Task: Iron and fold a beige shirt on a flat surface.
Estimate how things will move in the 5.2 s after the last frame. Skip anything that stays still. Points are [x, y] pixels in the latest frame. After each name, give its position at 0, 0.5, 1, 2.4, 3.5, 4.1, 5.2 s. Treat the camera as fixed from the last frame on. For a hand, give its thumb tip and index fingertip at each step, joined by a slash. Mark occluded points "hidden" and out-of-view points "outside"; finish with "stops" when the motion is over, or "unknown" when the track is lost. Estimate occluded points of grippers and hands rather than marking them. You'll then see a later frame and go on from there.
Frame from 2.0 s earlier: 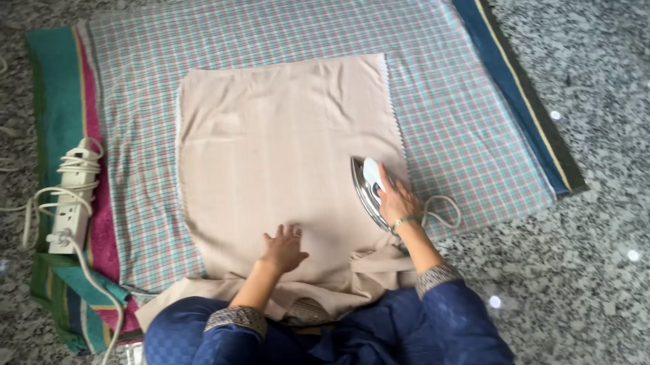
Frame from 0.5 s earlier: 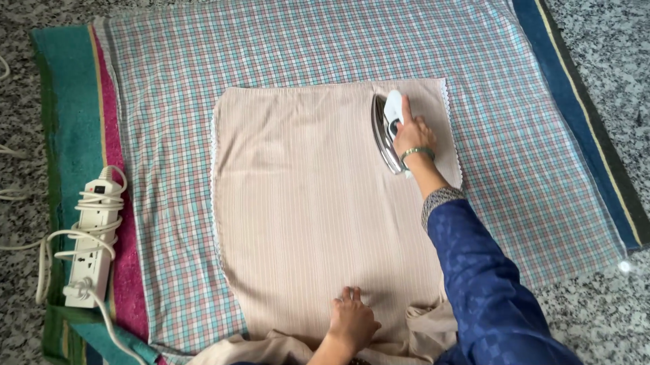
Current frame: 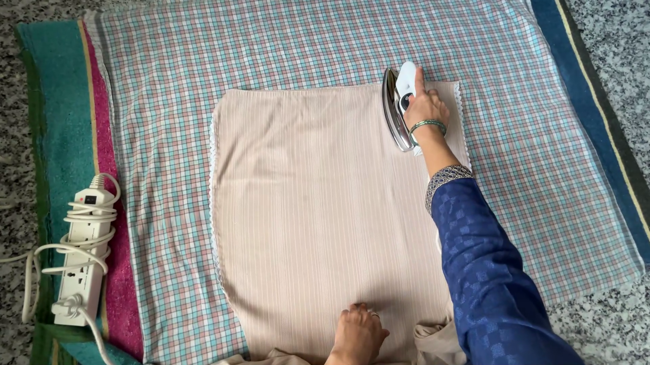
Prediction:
white and chrome iron: [402, 107] [419, 111] [431, 107] [433, 210] [343, 118] [320, 139] [270, 114]
left hand: [388, 337]/[365, 325] [388, 335]/[366, 321] [388, 335]/[365, 326] [390, 344]/[369, 334] [404, 342]/[387, 329] [403, 337]/[390, 332] [406, 339]/[387, 328]
right hand: [411, 101]/[421, 67] [430, 102]/[440, 72] [441, 102]/[457, 72] [445, 205]/[463, 173] [348, 110]/[361, 78] [326, 132]/[332, 99] [273, 106]/[274, 71]

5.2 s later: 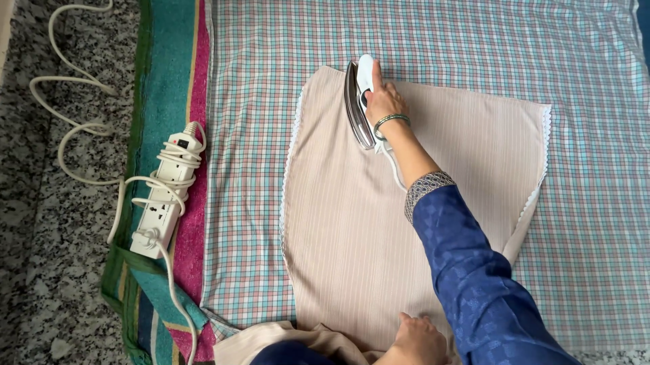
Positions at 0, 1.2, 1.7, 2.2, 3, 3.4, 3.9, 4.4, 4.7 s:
white and chrome iron: [362, 102] [542, 124] [521, 124] [418, 89] [342, 86] [324, 91] [313, 112] [306, 126] [304, 136]
beige shirt: [381, 218] [401, 213] [407, 212] [406, 212] [391, 229] [384, 228] [374, 226] [370, 229] [386, 217]
left hand: [449, 363]/[428, 345] [300, 72]/[285, 85] [296, 58]/[285, 51] [280, 65]/[272, 59] [264, 183]/[265, 177] [276, 213]/[270, 212] [276, 201]/[272, 201] [271, 195]/[268, 195] [282, 218]/[261, 192]
right hand: [368, 94]/[379, 59] [566, 125]/[565, 109] [536, 121]/[541, 105] [423, 81]/[422, 60] [350, 75]/[347, 46] [326, 80]/[322, 48] [320, 104]/[314, 70] [311, 117]/[306, 84] [309, 128]/[302, 93]

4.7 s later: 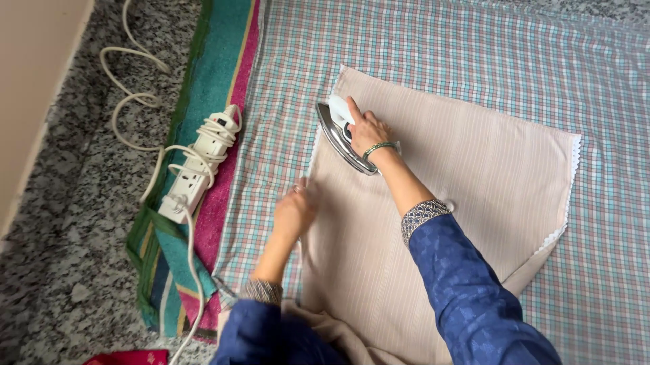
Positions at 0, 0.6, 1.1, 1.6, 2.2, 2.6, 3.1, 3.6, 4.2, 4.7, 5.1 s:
white and chrome iron: [345, 134] [343, 156] [345, 168] [334, 198] [325, 204] [324, 137] [338, 90] [326, 169] [355, 261] [394, 174] [366, 105]
left hand: [316, 202]/[301, 177] [391, 260]/[386, 265] [396, 247]/[390, 257] [396, 238]/[391, 256] [386, 239]/[382, 256] [368, 254]/[371, 265] [371, 259]/[370, 272] [377, 229]/[377, 241] [321, 204]/[323, 205] [369, 251]/[361, 224] [374, 258]/[362, 228]
right hand: [351, 127]/[350, 95] [351, 150]/[352, 115] [354, 166]/[356, 131] [340, 197]/[350, 164] [326, 201]/[348, 176] [328, 130]/[351, 104] [341, 82]/[360, 52] [334, 168]/[339, 133] [366, 271]/[358, 238] [407, 172]/[406, 139] [375, 98]/[378, 66]

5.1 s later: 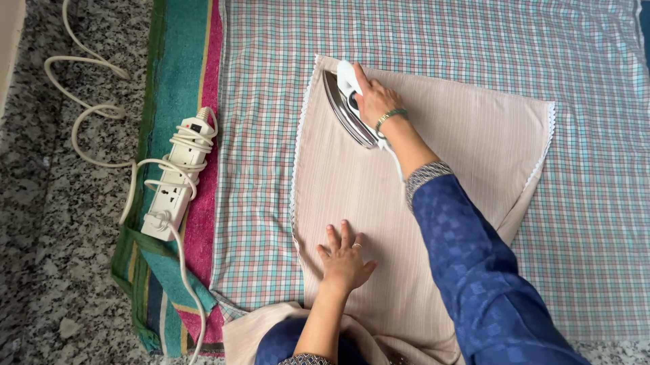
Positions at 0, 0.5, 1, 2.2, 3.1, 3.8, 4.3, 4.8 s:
white and chrome iron: [349, 104] [382, 108] [429, 104] [454, 147] [490, 176] [514, 123] [529, 143] [572, 173]
left hand: [375, 265]/[359, 234] [374, 263]/[357, 234] [373, 259]/[354, 230] [381, 233]/[362, 202] [381, 234]/[361, 202] [385, 233]/[367, 201] [383, 233]/[365, 202] [379, 234]/[362, 203]
right hand: [358, 97]/[358, 62] [389, 101]/[398, 70] [440, 95]/[459, 64] [456, 142]/[474, 112] [483, 182]/[510, 149] [505, 127]/[536, 90] [529, 134]/[559, 120] [574, 164]/[605, 147]

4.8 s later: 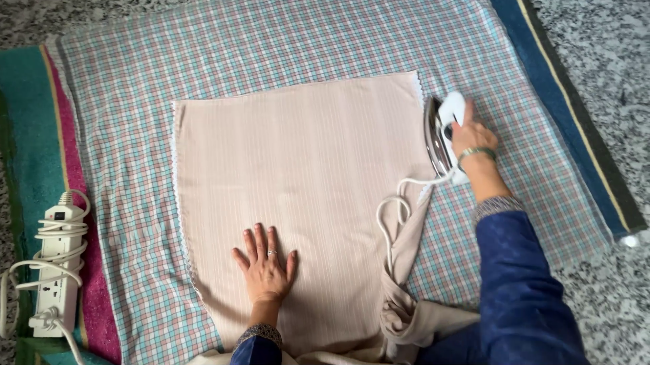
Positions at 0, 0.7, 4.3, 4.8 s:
white and chrome iron: [446, 135] [570, 252] stops
beige shirt: [295, 218] [295, 218] hidden [371, 176]
left hand: [294, 251]/[269, 227] [307, 304]/[293, 292] unknown
right hand: [454, 123]/[473, 99] [432, 294]/[438, 282] unknown

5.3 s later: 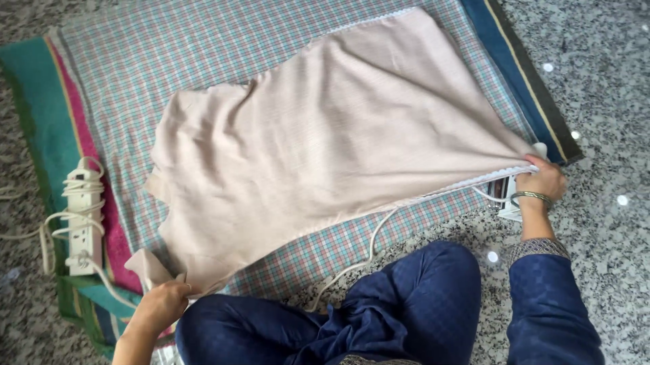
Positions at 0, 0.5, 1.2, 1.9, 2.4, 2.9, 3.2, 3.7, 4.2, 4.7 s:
beige shirt: [325, 137] [323, 132] [310, 123] [310, 132] [328, 139] [312, 134] [293, 142] [288, 138] [295, 132] [300, 130]
left hand: [186, 294]/[199, 285] [174, 205]/[168, 204] unknown
right hand: [527, 171]/[526, 156] [484, 96]/[502, 67] [477, 101]/[498, 88] [495, 107]/[507, 100] [441, 130]/[441, 123] [261, 218]/[255, 202] [203, 193]/[210, 169] [255, 192]/[241, 158] [281, 177]/[278, 158] [274, 197]/[266, 176]

